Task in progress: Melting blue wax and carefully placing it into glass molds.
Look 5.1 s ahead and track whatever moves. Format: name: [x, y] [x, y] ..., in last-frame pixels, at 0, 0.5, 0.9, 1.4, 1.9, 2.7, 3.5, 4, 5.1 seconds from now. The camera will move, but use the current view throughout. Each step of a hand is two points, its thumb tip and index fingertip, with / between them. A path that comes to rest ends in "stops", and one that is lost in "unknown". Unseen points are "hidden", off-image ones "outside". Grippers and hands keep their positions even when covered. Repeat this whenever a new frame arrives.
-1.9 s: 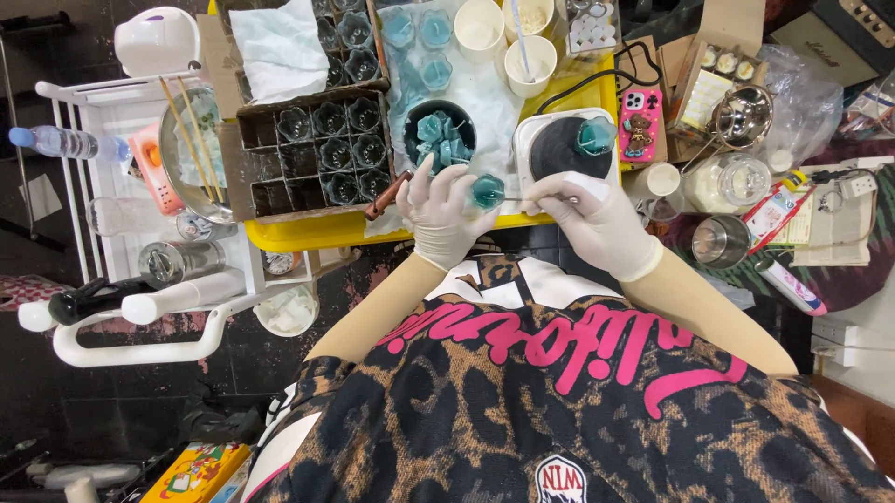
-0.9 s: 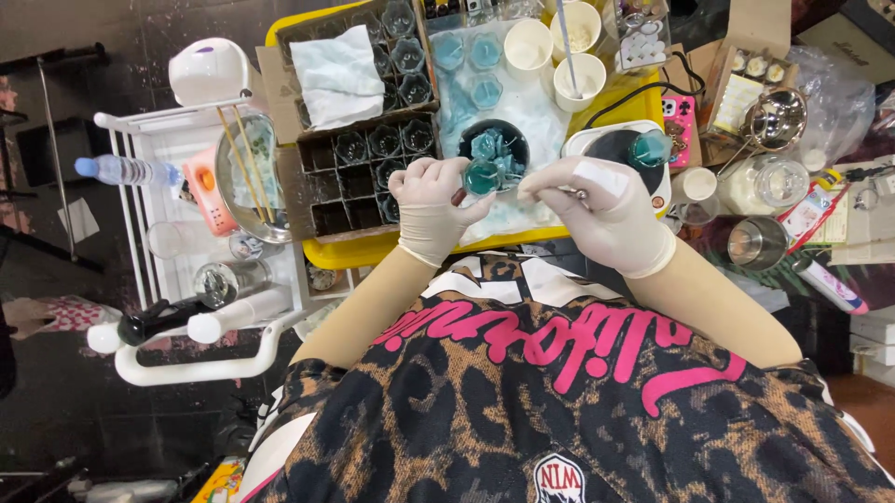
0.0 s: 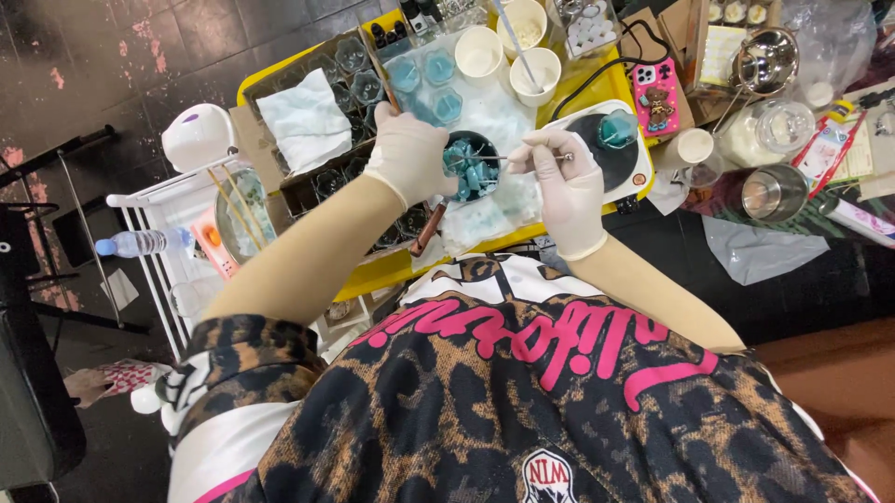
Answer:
thin metal stirring rod: [515, 158] [517, 156] [526, 149] [526, 153] [520, 154] [520, 155] [534, 151] [517, 171] [628, 205]
hexagonal glass mold: hidden hidden hidden hidden hidden hidden hidden [364, 148] [307, 213]
left hand: [450, 189]/[428, 165] [446, 183]/[442, 146] [448, 172]/[457, 130] [454, 162]/[469, 112] [456, 139]/[462, 119] [430, 139]/[425, 132] [424, 130]/[414, 139] [392, 163]/[365, 129] [421, 157]/[404, 136]
right hand: [536, 149]/[527, 139] [542, 147]/[535, 138] [555, 141]/[548, 132] [550, 148]/[541, 129] [548, 150]/[538, 134] [548, 151]/[537, 141] [567, 141]/[564, 120] [540, 177]/[530, 161] [663, 223]/[654, 219]

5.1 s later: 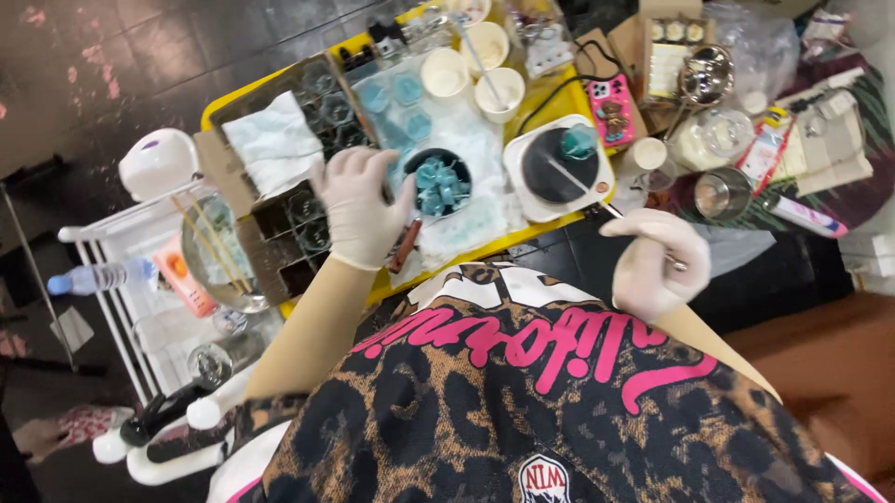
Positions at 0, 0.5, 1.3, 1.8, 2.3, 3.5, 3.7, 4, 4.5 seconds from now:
thin metal stirring rod: [613, 211] [698, 201] [683, 190] [680, 188] [670, 187] [667, 193] [673, 193] [660, 193] [656, 191]
hexagonal glass mold with blue wax: [578, 141] [557, 130] [548, 140] [494, 194] [475, 219] [470, 214] stops
hexagonal glass mold with blue wax: [417, 126] [417, 126] [417, 126] [417, 126] [417, 126] [413, 119] [413, 118] [513, 155] [521, 146]
left hand: [411, 177]/[393, 158] [565, 153]/[538, 112] [544, 157]/[527, 131] [492, 204]/[475, 177] [474, 230]/[461, 206] [417, 128]/[396, 124] [415, 135]/[381, 115] [506, 173]/[490, 142] [518, 164]/[505, 132]
right hand: [646, 226]/[638, 223] [754, 245]/[757, 236] [741, 216]/[742, 205] [739, 214]/[742, 204] [726, 211]/[726, 200] [718, 219]/[718, 210] [718, 216]/[719, 206] [705, 215]/[706, 203] [703, 214]/[706, 202]

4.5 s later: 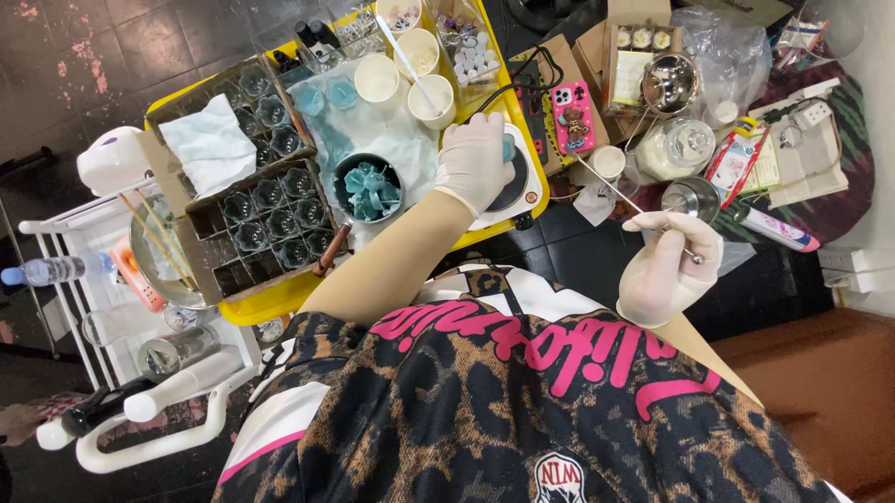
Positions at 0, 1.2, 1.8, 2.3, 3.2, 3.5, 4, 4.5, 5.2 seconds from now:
thin metal stirring rod: [633, 204] [632, 212] [631, 207] [625, 212] [636, 210] [639, 212] [647, 207] stops
hexagonal glass mold with blue wax: [341, 94] [355, 91] [479, 178] [481, 171] [495, 175] stops
hexagonal glass mold with blue wax: [309, 99] [309, 99] [309, 99] [309, 99] [332, 101] [336, 96] [367, 116] [512, 184] [508, 192]
left hand: [506, 169]/[495, 136] [372, 112]/[331, 86] [479, 201]/[479, 146] [474, 193]/[481, 140] [352, 118]/[310, 101] [355, 115]/[314, 94] [392, 131]/[352, 120] [524, 208]/[506, 183] [519, 195]/[493, 162]
right hand: [677, 230]/[680, 218] [670, 234]/[671, 225] [671, 229]/[676, 217] [665, 229]/[667, 219] [675, 230]/[678, 219] [679, 233]/[682, 221] [688, 228]/[691, 216] [706, 228]/[707, 218] [700, 228]/[702, 217]

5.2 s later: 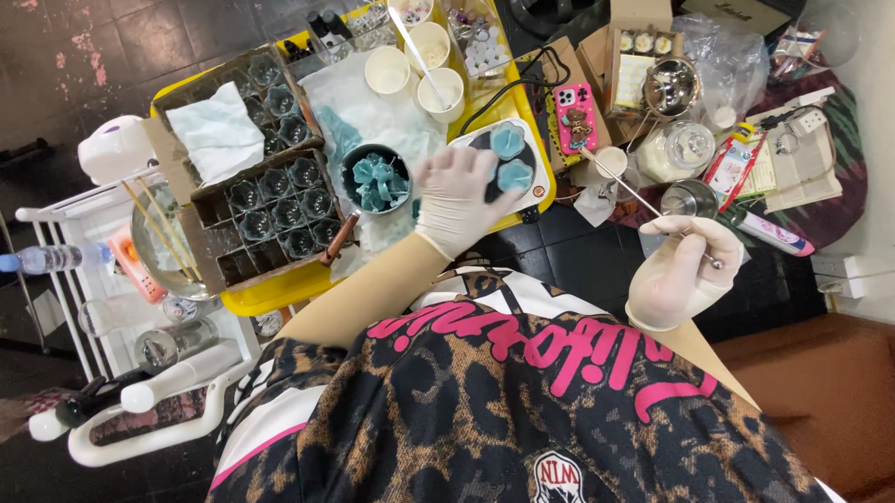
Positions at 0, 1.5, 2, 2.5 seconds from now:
thin metal stirring rod: [649, 205] [627, 200] [625, 199] [611, 198]
hexagonal glass mold with blue wax: [417, 210] [431, 226] [419, 240] [417, 247]
left hand: [520, 196]/[494, 162] [436, 220]/[430, 204] [456, 236]/[440, 207] [461, 241]/[442, 206]
right hand: [700, 233]/[703, 221] [677, 222]/[679, 212] [681, 220]/[682, 210] [674, 216]/[675, 206]

